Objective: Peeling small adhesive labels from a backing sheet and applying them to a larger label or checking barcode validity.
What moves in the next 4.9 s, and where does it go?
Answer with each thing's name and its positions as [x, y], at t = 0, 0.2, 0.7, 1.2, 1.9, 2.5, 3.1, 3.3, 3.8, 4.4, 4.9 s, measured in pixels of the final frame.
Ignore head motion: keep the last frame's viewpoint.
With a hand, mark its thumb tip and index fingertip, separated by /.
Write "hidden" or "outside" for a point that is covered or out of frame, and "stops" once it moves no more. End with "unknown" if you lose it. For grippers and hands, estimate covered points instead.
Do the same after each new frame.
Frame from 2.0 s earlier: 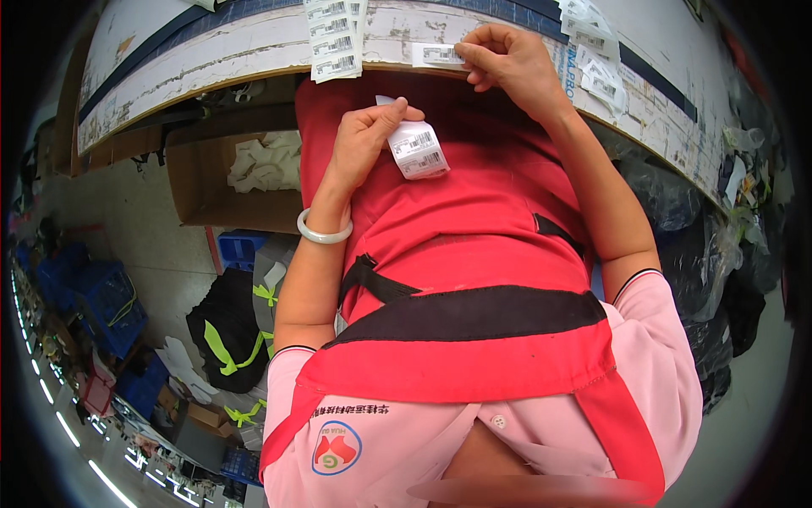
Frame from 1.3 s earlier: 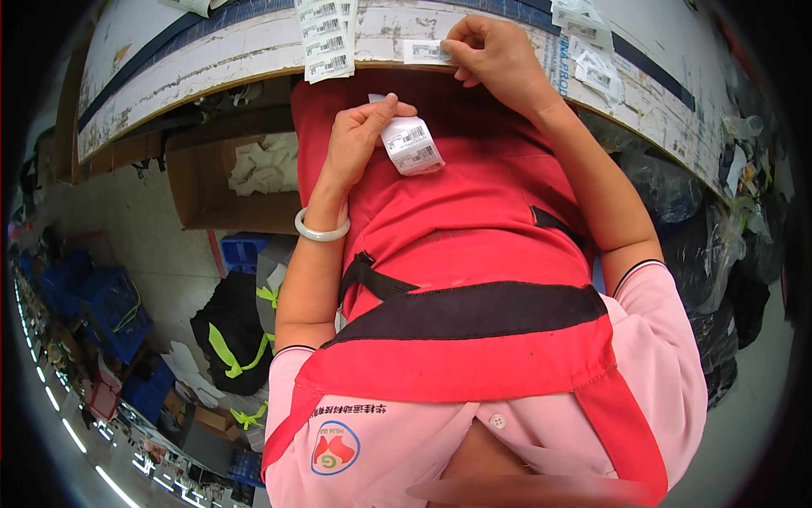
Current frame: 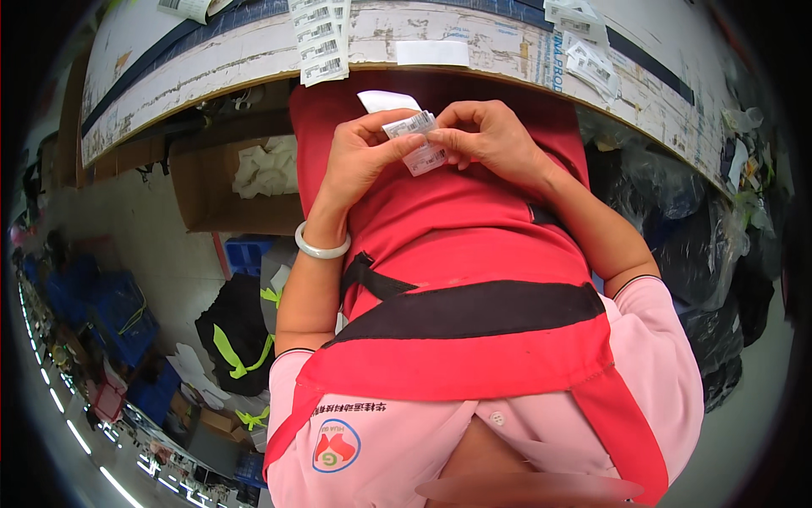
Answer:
small barcode sticker: [409, 124] [409, 129] [442, 54] [425, 49] [425, 51] [461, 50] [589, 68] [589, 68] [589, 68] hidden hidden
small barcode sticker: [422, 152] [423, 151] [414, 163] [413, 161] [413, 161] [418, 158] [428, 148] [423, 140] [407, 131] [428, 50] [426, 50]
small barcode sticker: [428, 165] [428, 169] [421, 184] [421, 182] [420, 182] [425, 178] [440, 169] [432, 161] [430, 150] [428, 165] [427, 165]
left hand: [413, 134]/[417, 114] [419, 141]/[422, 121] [389, 105]/[412, 125] [393, 109]/[411, 124] [395, 111]/[412, 124] [399, 119]/[412, 116] [415, 137]/[422, 124] [410, 130]/[420, 118] [413, 135]/[422, 134] [394, 114]/[415, 128] unknown
right hand: [435, 138]/[435, 142] [437, 120]/[434, 118] [462, 49]/[462, 52] [442, 41]/[445, 45] [439, 42]/[445, 48] [486, 45]/[482, 49] [549, 80]/[553, 66] [447, 145]/[446, 147] [438, 120]/[434, 120] [449, 43]/[446, 47] [442, 44]/[444, 48]

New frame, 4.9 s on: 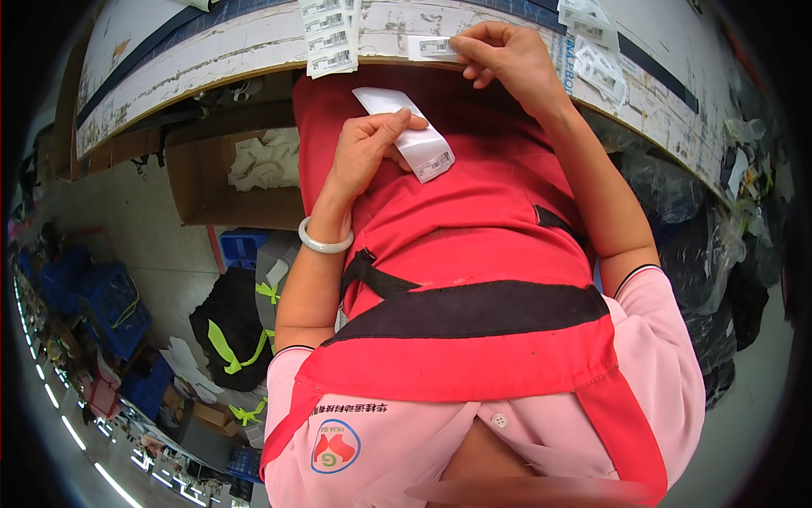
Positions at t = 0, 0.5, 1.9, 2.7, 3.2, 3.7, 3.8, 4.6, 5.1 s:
white label backing strip: [407, 129] [407, 130] [402, 112] [402, 123] [402, 124] [403, 126] [404, 125] [400, 124] [362, 136]
small barcode sticker: [438, 47] [435, 47] [593, 79] [593, 79] [593, 79] [593, 79] [593, 79] hidden hidden
small barcode sticker: [434, 164] [434, 165] [420, 129] [449, 48] [441, 47] [441, 48] [440, 47] [533, 54] [618, 77]
right hand: [455, 42]/[455, 45] [449, 43]/[450, 46] [447, 125]/[446, 128] [471, 42]/[468, 44] [459, 39]/[459, 41] [458, 39]/[456, 42] [459, 37]/[459, 42] [553, 52]/[544, 54] [604, 84]/[615, 82]

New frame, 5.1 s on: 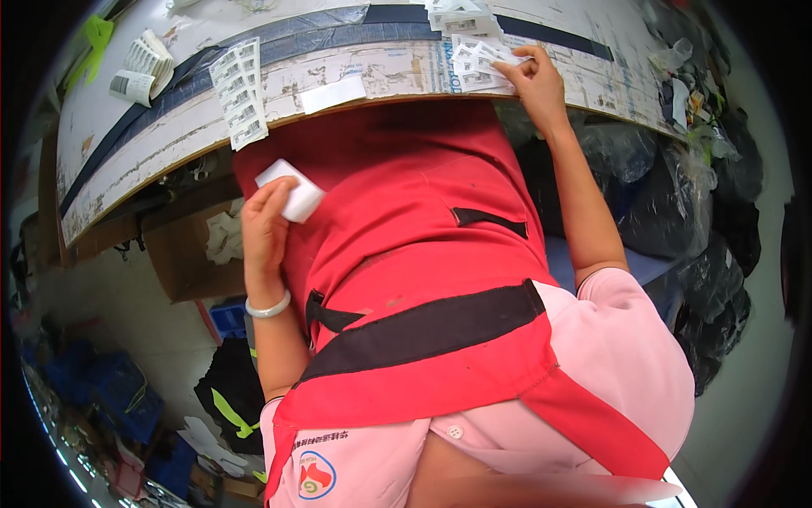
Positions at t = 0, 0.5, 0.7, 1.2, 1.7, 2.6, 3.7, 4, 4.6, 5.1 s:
white label backing strip: [291, 190] [202, 265] hidden hidden hidden hidden hidden hidden hidden hidden
white label backing strip: [237, 99] [237, 99] [237, 99] [237, 99] [237, 99] [222, 117] [293, 200] [295, 189] [298, 193] [303, 195]
small barcode sticker: [497, 56] [467, 52] [467, 52] [467, 52] [467, 52] hidden hidden hidden hidden hidden
left hand: [277, 189]/[289, 182] [215, 246]/[215, 241] [222, 251]/[210, 250] [289, 151]/[286, 135] [302, 131]/[299, 112] [238, 177]/[274, 164] [206, 75]/[206, 72] [304, 155]/[313, 149] [309, 164]/[318, 159] [312, 170]/[311, 160]
right hand: [499, 69]/[511, 63] [471, 65]/[475, 59] [382, 86]/[383, 77] [391, 86]/[385, 78] [387, 95]/[377, 88] [258, 147]/[247, 141] [311, 150]/[317, 155] [317, 139]/[319, 148] [327, 152]/[319, 161] [333, 165]/[329, 177]

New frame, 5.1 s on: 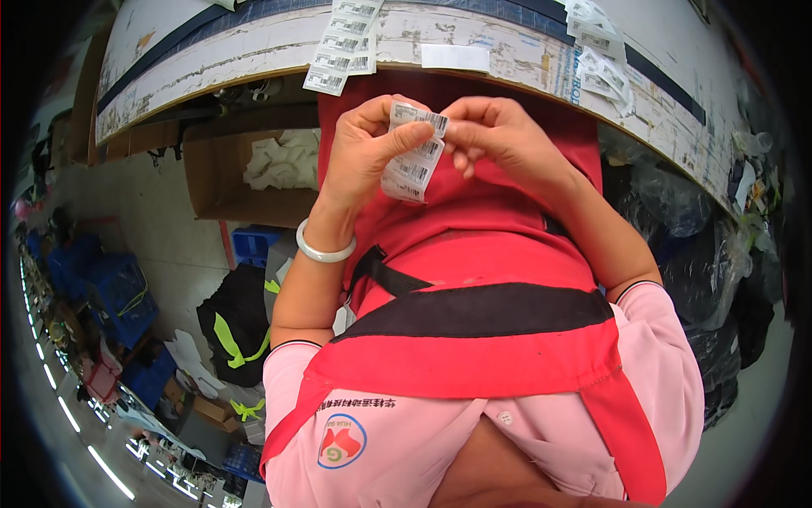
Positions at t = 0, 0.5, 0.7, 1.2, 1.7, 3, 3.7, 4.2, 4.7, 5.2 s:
small barcode sticker: [419, 121] [468, 55] [471, 18] [462, 45] [445, 55] [447, 55] [539, 57] [610, 74] [598, 75] [598, 75]
small barcode sticker: hidden [429, 130] [417, 125] [419, 123] [416, 122] [415, 119] [414, 121] [439, 120] [422, 120] [436, 84]
small barcode sticker: hidden [424, 153] [415, 147] [416, 144] [414, 143] [413, 140] [405, 144] [429, 144] [424, 140] [399, 133]
small barcode sticker: [409, 173] [416, 174] [408, 167] [409, 165] [409, 163] [407, 160] [398, 166] [420, 167] [424, 163] [397, 155]
left hand: [426, 129]/[426, 118] [423, 129]/[430, 127] [409, 120]/[420, 120] [411, 121]/[420, 121] [410, 118]/[419, 121] [408, 115]/[417, 119] [398, 122]/[406, 124] [422, 117]/[430, 119] [408, 105]/[420, 118] [392, 97]/[406, 109]
right hand: [449, 132]/[437, 141] [493, 63]/[490, 60] [495, 43]/[493, 28] [486, 49]/[482, 45] [463, 50]/[464, 53] [460, 47]/[465, 53] [561, 57]/[551, 61] [607, 84]/[618, 77] [450, 126]/[452, 120] [448, 127]/[443, 121]

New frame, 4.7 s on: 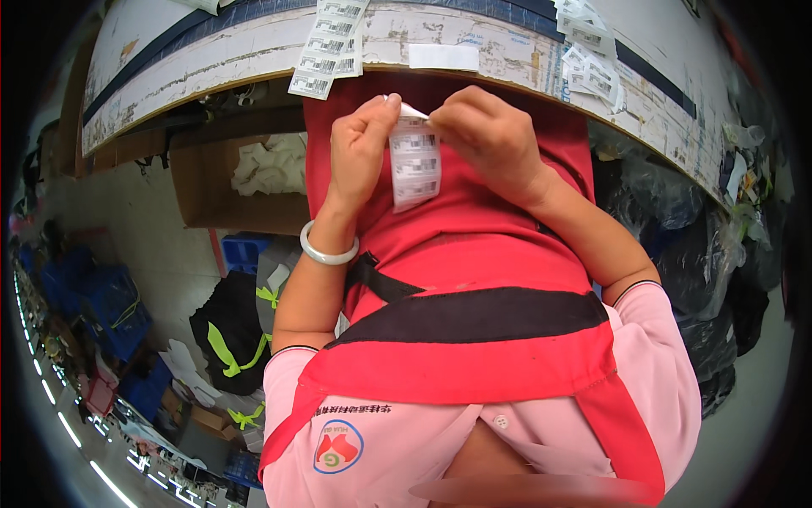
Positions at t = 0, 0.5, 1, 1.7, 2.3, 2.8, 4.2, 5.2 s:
white label backing strip: [414, 155] [388, 154] [393, 158] [393, 157] [395, 154] [394, 151] [406, 143] [407, 142]
small barcode sticker: [412, 123] [425, 86] [436, 56] [436, 55] [446, 57] [590, 84] stops
small barcode sticker: [414, 142] [387, 136] [394, 140] [394, 138] [396, 138] [396, 138] [447, 64] hidden
small barcode sticker: [415, 166] [387, 158] [393, 162] [393, 162] [395, 161] [394, 163] [406, 143] [405, 142]
left hand: [397, 107]/[409, 120] [380, 99]/[395, 111] [382, 98]/[405, 113] [382, 96]/[405, 112] [383, 95]/[406, 110] [368, 92]/[393, 97] [388, 98]/[415, 115] [391, 99]/[415, 113]
right hand: [441, 128]/[442, 122] [438, 129]/[434, 123] [457, 49]/[458, 53] [456, 48]/[460, 54] [462, 51]/[465, 57] [598, 88]/[607, 94] [466, 56]/[463, 60] unknown

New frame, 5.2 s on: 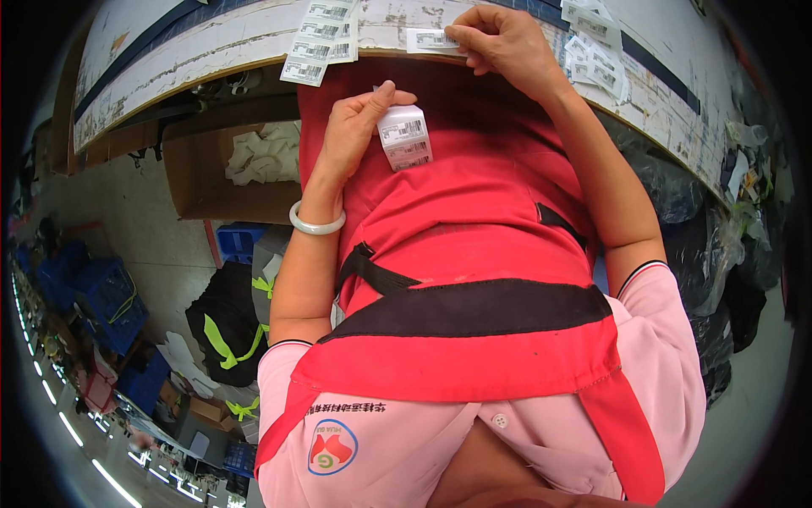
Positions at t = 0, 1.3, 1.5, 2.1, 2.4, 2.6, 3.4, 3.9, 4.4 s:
white label backing strip: [403, 130] [418, 113] [418, 113] [411, 132] [412, 132] [413, 133] [411, 133] [406, 130] [421, 128]
small barcode sticker: [402, 130] [424, 123] [421, 106] [445, 46] [437, 40] [437, 41] [432, 40] [546, 50] [601, 63]
left hand: [388, 85]/[412, 99] [412, 114]/[421, 96] [420, 114]/[427, 97] [393, 94]/[418, 112] [401, 101]/[419, 115] [404, 101]/[421, 116] [405, 104]/[419, 114] [393, 111]/[410, 104] [414, 127]/[427, 117]

